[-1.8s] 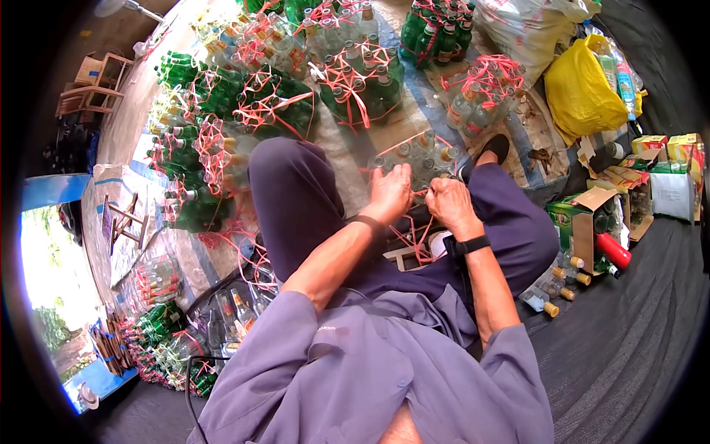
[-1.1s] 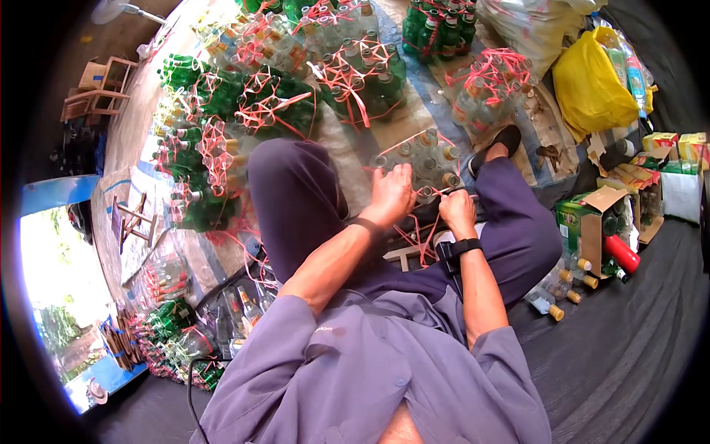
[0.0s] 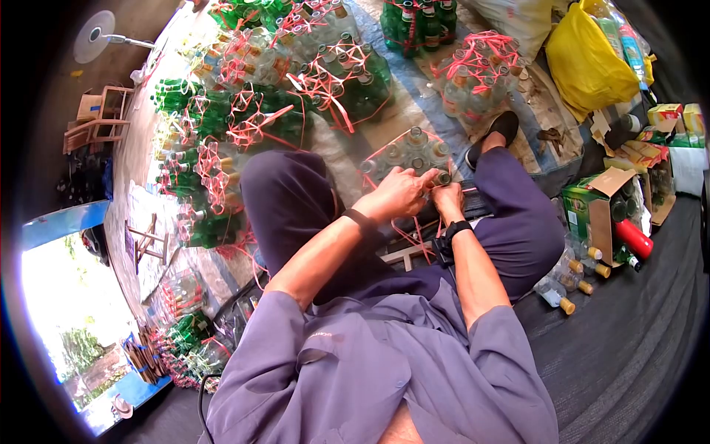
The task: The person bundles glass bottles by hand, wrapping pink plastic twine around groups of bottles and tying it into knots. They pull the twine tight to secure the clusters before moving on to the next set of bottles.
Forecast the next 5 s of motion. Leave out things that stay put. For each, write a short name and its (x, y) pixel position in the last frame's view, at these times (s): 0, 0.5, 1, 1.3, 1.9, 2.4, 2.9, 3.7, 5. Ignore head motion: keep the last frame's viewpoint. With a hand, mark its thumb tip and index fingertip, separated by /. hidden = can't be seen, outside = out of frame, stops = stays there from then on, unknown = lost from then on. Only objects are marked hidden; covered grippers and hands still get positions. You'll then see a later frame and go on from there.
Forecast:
bundle of clear glass bottles: (408, 162) (409, 162) (408, 157) (412, 159) (421, 167) (421, 169) (419, 170) (407, 158) (399, 166)
left hand: (419, 199)/(435, 169) (419, 196)/(434, 179) (412, 199)/(424, 183) (410, 184)/(414, 176) (413, 162)/(422, 157) (418, 149)/(422, 148) (418, 149)/(424, 149) (427, 189)/(431, 163) (421, 185)/(426, 164)
right hand: (427, 178)/(440, 184) (435, 178)/(441, 186) (429, 179)/(440, 186) (426, 183)/(435, 188) (427, 186)/(432, 193) (425, 186)/(428, 190) (432, 186)/(431, 191) (438, 188)/(441, 191) (444, 194)/(451, 197)

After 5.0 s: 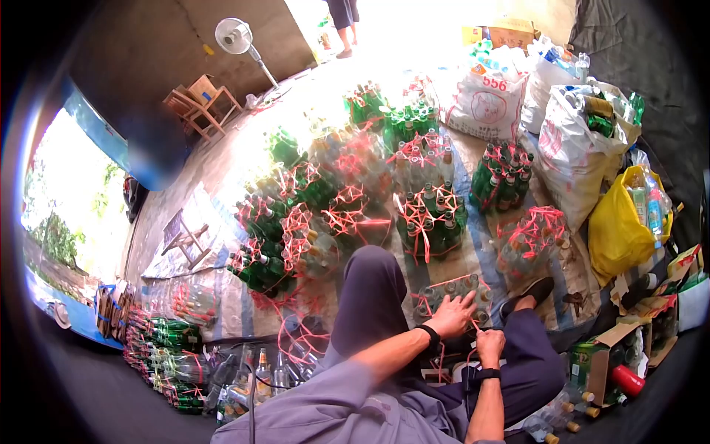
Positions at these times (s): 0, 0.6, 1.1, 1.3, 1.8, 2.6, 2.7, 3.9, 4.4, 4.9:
pink plastic twine: (476, 326) (475, 324) (474, 343) (473, 344) (475, 347) (466, 332) (467, 330) (473, 322) stops
left hand: (464, 317)/(473, 302) (464, 319)/(472, 304) (467, 338)/(478, 330) (468, 338)/(478, 330) (469, 340)/(475, 334) (460, 351)/(478, 329) (464, 349)/(479, 329) (464, 317)/(476, 294) stops
right hand: (478, 329)/(482, 333) (480, 326)/(483, 331) (481, 331)/(482, 337) (480, 332)/(481, 338) (479, 335)/(476, 343) (475, 325)/(466, 327) (474, 324)/(468, 326) (475, 320)/(475, 327) stops

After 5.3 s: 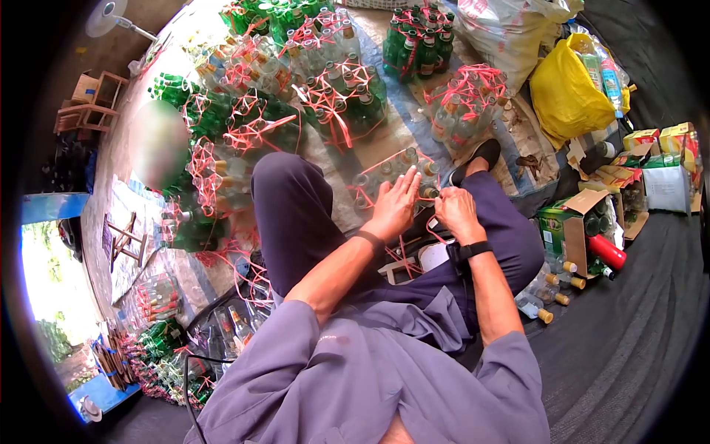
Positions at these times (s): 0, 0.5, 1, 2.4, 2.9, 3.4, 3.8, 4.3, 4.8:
pink plastic twine: (430, 199) (439, 182) (438, 179) (437, 183) (429, 189) stops
left hand: (410, 197)/(418, 171) (411, 196)/(418, 171) (428, 189)/(436, 177) (429, 187)/(431, 179) (417, 187)/(416, 181) (409, 178)/(409, 175) (406, 168)/(407, 168) (403, 175)/(403, 173) (402, 179)/(406, 175)
right hand: (437, 194)/(443, 197) (444, 176)/(448, 178) (439, 179)/(442, 182) (435, 176)/(440, 181) (440, 174)/(441, 179) (443, 174)/(442, 178) (444, 175)/(441, 178) (443, 179)/(448, 182) (437, 171)/(451, 186)

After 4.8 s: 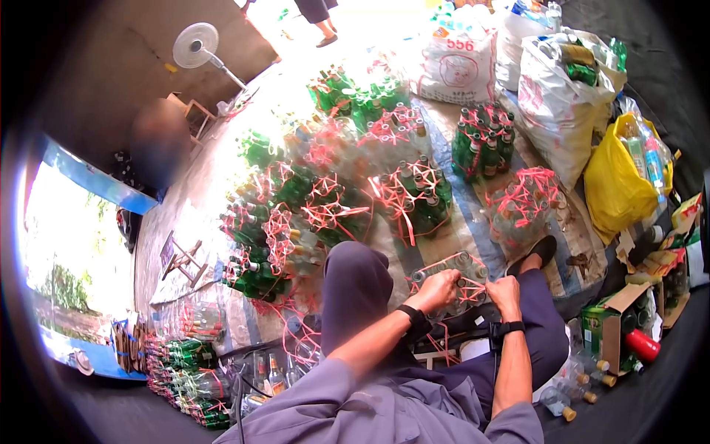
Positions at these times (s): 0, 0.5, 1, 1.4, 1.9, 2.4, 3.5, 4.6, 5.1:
bundle of clear glass bottles: (453, 281) (450, 282) (450, 283) (452, 284) (448, 284) (444, 283) (437, 283) stops
pink plastic twine: (473, 287) (473, 287) (473, 289) (475, 287) (469, 296) (444, 315) (453, 322) (458, 321) (464, 309)
left hand: (453, 280)/(457, 277) (435, 287)/(437, 276) (423, 294)/(409, 273) (424, 300)/(418, 283) (415, 284)/(414, 270) (417, 261)/(421, 246) (450, 326)/(456, 293) (447, 309)/(448, 287) (447, 308)/(449, 287)
right hand: (485, 275)/(497, 289) (488, 282)/(495, 289) (488, 281)/(495, 288) (488, 285)/(493, 291) (479, 300)/(480, 304) (447, 322)/(453, 326) (462, 322)/(466, 323) (465, 324)/(471, 326) (472, 300)/(477, 301)

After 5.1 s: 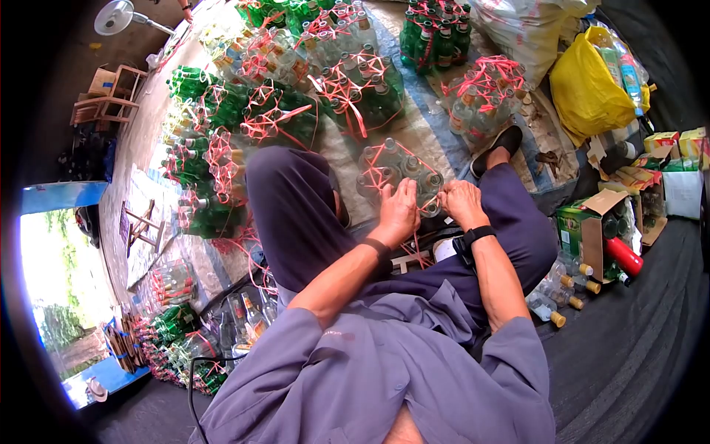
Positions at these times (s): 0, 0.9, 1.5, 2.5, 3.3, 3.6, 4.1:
left hand: (413, 203)/(412, 178) (421, 209)/(432, 192) (423, 203)/(430, 195) (412, 200)/(408, 194) (411, 202)/(408, 197) (403, 194)/(400, 189) (400, 187)/(400, 186)

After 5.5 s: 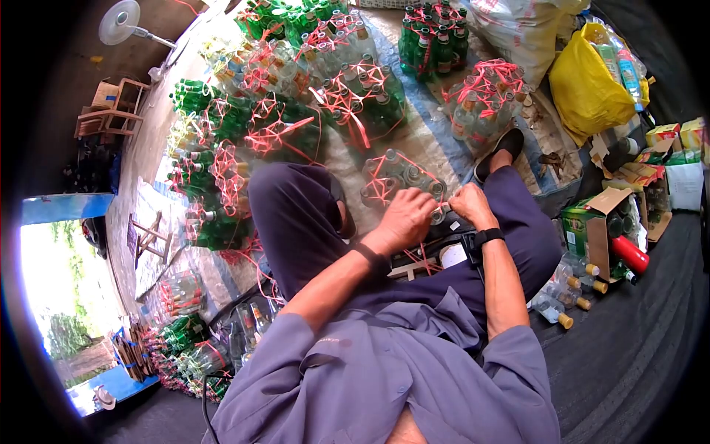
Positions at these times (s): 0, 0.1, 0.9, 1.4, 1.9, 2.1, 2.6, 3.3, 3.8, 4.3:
pink plastic twine: (443, 205) (448, 205) (447, 200) (448, 199) (428, 178) (423, 173) (426, 175) (428, 180) (430, 185) (427, 189)
left hand: (423, 214)/(430, 198) (431, 225)/(445, 207) (427, 218)/(441, 205) (425, 219)/(438, 206) (423, 220)/(436, 203) (424, 219)/(437, 202) (424, 220)/(436, 201) (431, 199)/(431, 193) (430, 197)/(429, 195) (419, 196)/(417, 193)
right hand: (456, 198)/(459, 200) (454, 197)/(458, 199) (451, 188)/(458, 191) (451, 186)/(460, 189) (431, 176)/(430, 174) (426, 168)/(425, 168) (426, 167)/(431, 164) (427, 175)/(437, 174) stops

